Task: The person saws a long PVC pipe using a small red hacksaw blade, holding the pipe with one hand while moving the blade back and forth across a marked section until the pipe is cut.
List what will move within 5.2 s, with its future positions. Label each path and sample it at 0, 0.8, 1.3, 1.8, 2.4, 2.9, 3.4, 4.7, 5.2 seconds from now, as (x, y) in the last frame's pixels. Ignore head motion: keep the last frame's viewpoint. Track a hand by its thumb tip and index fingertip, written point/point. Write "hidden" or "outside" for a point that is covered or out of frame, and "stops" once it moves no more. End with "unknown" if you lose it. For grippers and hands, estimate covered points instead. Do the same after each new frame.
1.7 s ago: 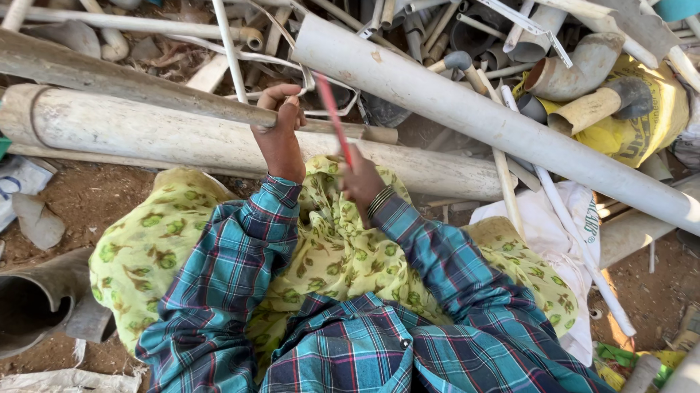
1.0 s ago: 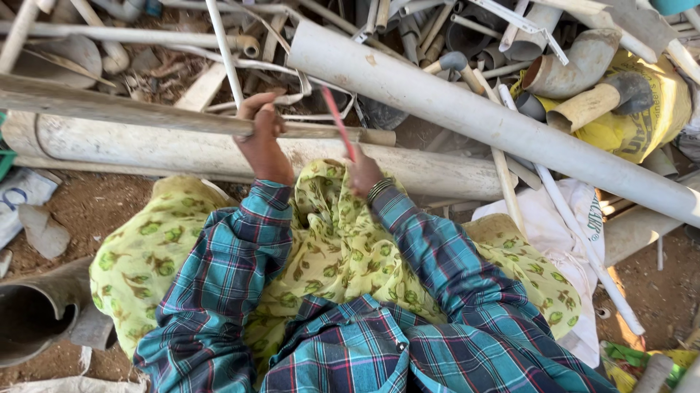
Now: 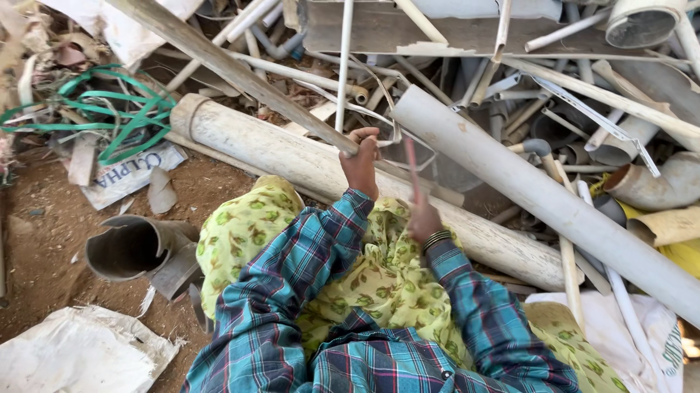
long dirty grey PVC pipe: (262, 91) (287, 90) (295, 93) (294, 92) (297, 86) (334, 86) (334, 82) (298, 87) (295, 88)
small red hacksaw blade: (413, 172) (415, 176) (422, 180) (423, 182) (401, 161) (419, 160) (422, 166) (432, 174) (422, 167)
left hand: (374, 139)/(377, 133) (385, 142)/(387, 136) (389, 144)/(391, 137) (385, 141)/(388, 134) (385, 140)/(388, 134) (400, 141)/(406, 134) (401, 140)/(406, 132) (384, 132)/(385, 124) (382, 130)/(383, 122)
right hand: (415, 204)/(413, 201) (414, 204)/(413, 201) (419, 207)/(420, 198) (422, 204)/(421, 201) (406, 204)/(404, 197) (422, 195)/(420, 190) (430, 195)/(426, 192) (428, 203)/(428, 198) (422, 200)/(420, 196)

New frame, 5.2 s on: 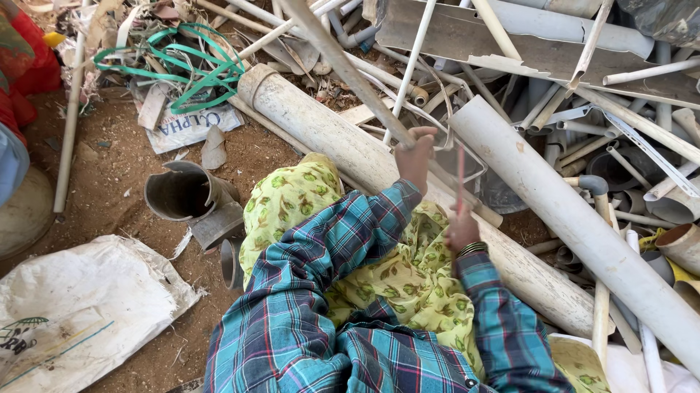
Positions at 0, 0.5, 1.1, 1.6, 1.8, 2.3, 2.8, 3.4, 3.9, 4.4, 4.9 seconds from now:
long dirty grey PVC pipe: (359, 83) (342, 90) (337, 94) (335, 92) (361, 90) (359, 92) (352, 100) (373, 106) (370, 110) (362, 106) (367, 93)
small red hacksaw blade: (460, 183) (453, 185) (470, 210) (466, 204) (460, 198) (457, 189) (457, 195) (450, 182) stops
left hand: (433, 138)/(436, 131) (426, 146)/(429, 139) (427, 149)/(430, 143) (427, 151)/(428, 140) (437, 153)/(432, 135) (436, 140)/(434, 131) (428, 136)/(428, 137) (437, 142)/(439, 140) (436, 147)/(439, 146) (436, 146)/(438, 141) (438, 146)/(431, 129)
right hand: (455, 216)/(453, 212) (452, 218)/(447, 213) (462, 226)/(460, 224) (458, 225)/(455, 224) (454, 223)/(452, 219) (451, 219)/(447, 216) (448, 220)/(445, 216) (446, 219)/(441, 215) (443, 221)/(438, 220) (447, 221)/(442, 220) (441, 221)/(437, 220)

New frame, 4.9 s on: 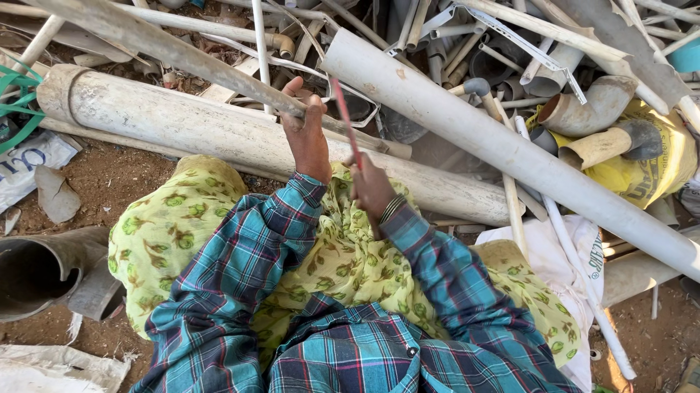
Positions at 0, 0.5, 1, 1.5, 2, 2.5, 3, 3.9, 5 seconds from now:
long dirty grey PVC pipe: (202, 63) (209, 63) (205, 65) (205, 66) (206, 65) (199, 62) (194, 64) (197, 71) (221, 80)
small red hacksaw blade: (348, 126) (354, 128) (356, 130) (358, 131) (360, 132) (362, 132) (358, 133) (364, 131) (342, 119)
left hand: (315, 100)/(302, 82) (315, 93)/(305, 76) (313, 92)/(300, 75) (318, 93)/(302, 75) (322, 94)/(300, 74) (322, 95)/(301, 73) (319, 97)/(296, 75) (314, 97)/(294, 74) (338, 108)/(316, 80)
right hand: (356, 173)/(353, 173) (358, 169)/(357, 170) (361, 166)/(358, 165) (360, 160)/(361, 167) (365, 160)/(363, 168) (369, 162)/(369, 168) (368, 158)/(366, 164) (370, 155)/(369, 167) (354, 171)/(345, 174)

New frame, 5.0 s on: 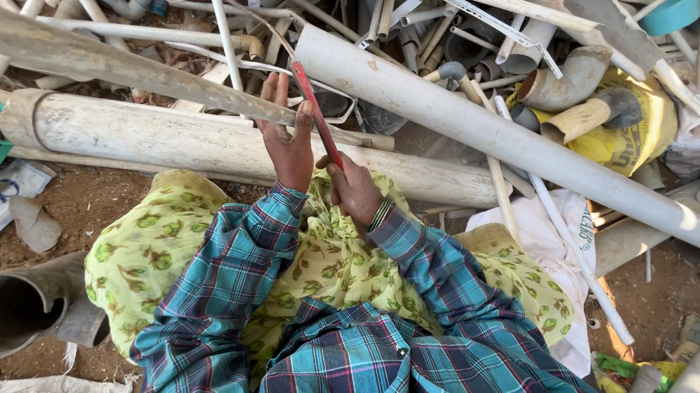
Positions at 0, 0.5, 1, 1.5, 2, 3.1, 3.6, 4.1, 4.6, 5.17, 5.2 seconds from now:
long dirty grey PVC pipe: (186, 87) (181, 69) (177, 57) (143, 74) (136, 76) (227, 119) (213, 119) (228, 122) (247, 144) (252, 145) (252, 145)
small red hacksaw blade: (319, 118) (324, 118) (323, 122) (337, 128) (332, 125) (367, 123) (364, 125) (356, 129) (374, 149) (398, 153) (388, 152)
left hand: (312, 108)/(287, 80) (321, 111)/(295, 82) (314, 106)/(289, 78) (270, 91)/(267, 72) (284, 96)/(294, 95) (330, 117)/(330, 109) (325, 114)/(330, 108) (334, 116)/(320, 101) (321, 127)/(312, 114) (326, 131)/(323, 119) (327, 131)/(325, 119)
right hand: (335, 171)/(327, 173) (340, 171)/(330, 172) (339, 170)/(330, 170) (352, 165)/(348, 157) (351, 159)/(346, 155) (366, 158)/(367, 152) (373, 162)/(371, 159) (376, 171)/(372, 167) (387, 184)/(385, 182) (394, 180)/(392, 179) (391, 179)/(390, 180)

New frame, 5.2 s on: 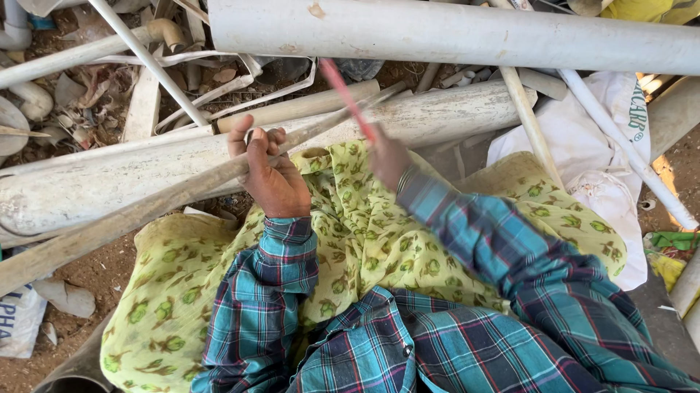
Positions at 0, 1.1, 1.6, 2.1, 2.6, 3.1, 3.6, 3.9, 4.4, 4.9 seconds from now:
long dirty grey PVC pipe: (180, 192) (124, 210) (115, 220) (100, 219) (117, 204) (93, 198) (102, 200) (104, 200) (107, 202) (108, 204)
small red hacksaw blade: (350, 102) (315, 91) (320, 89) (339, 89) (336, 87) (320, 91) (302, 99) (329, 85) (322, 82) (313, 86)
left hand: (256, 133)/(248, 119) (241, 132)/(233, 115) (239, 132)/(227, 116) (214, 130)/(208, 110) (240, 127)/(234, 113) (227, 125)/(229, 110) (233, 123)/(244, 110) (236, 122)/(244, 110) (241, 123)/(251, 110) (241, 124)/(251, 111)
right hand: (364, 133)/(365, 132) (344, 134)/(341, 139) (338, 128)/(339, 132) (349, 121)/(349, 123) (347, 124)/(344, 118) (338, 130)/(342, 131) (331, 136)/(335, 138) (341, 114)/(345, 117) (341, 115)/(343, 118) (336, 120)/(340, 120)

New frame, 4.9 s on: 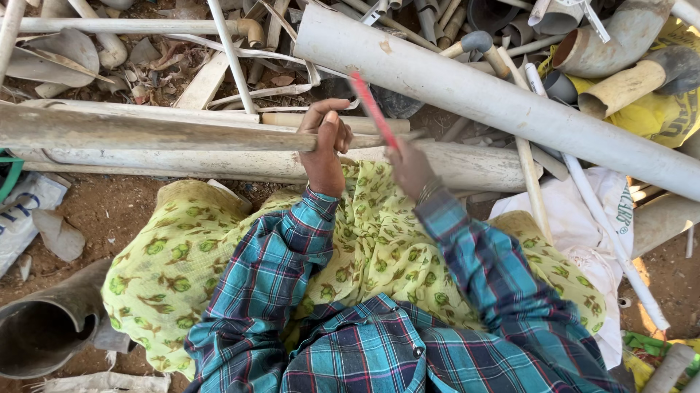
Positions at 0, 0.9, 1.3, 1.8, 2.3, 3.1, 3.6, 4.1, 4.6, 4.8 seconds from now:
long dirty grey PVC pipe: (202, 135) (196, 134) (197, 135) (185, 134) (185, 132) (182, 132) (182, 131) (179, 107) (184, 108) (189, 118)
left hand: (330, 113)/(343, 106) (321, 109)/(333, 104) (303, 109)/(310, 102) (304, 108)/(312, 104) (300, 108)/(309, 105) (298, 109)/(305, 106) (302, 109)/(307, 105) (305, 97)/(318, 94) (317, 104)/(336, 100) (331, 109)/(345, 108)

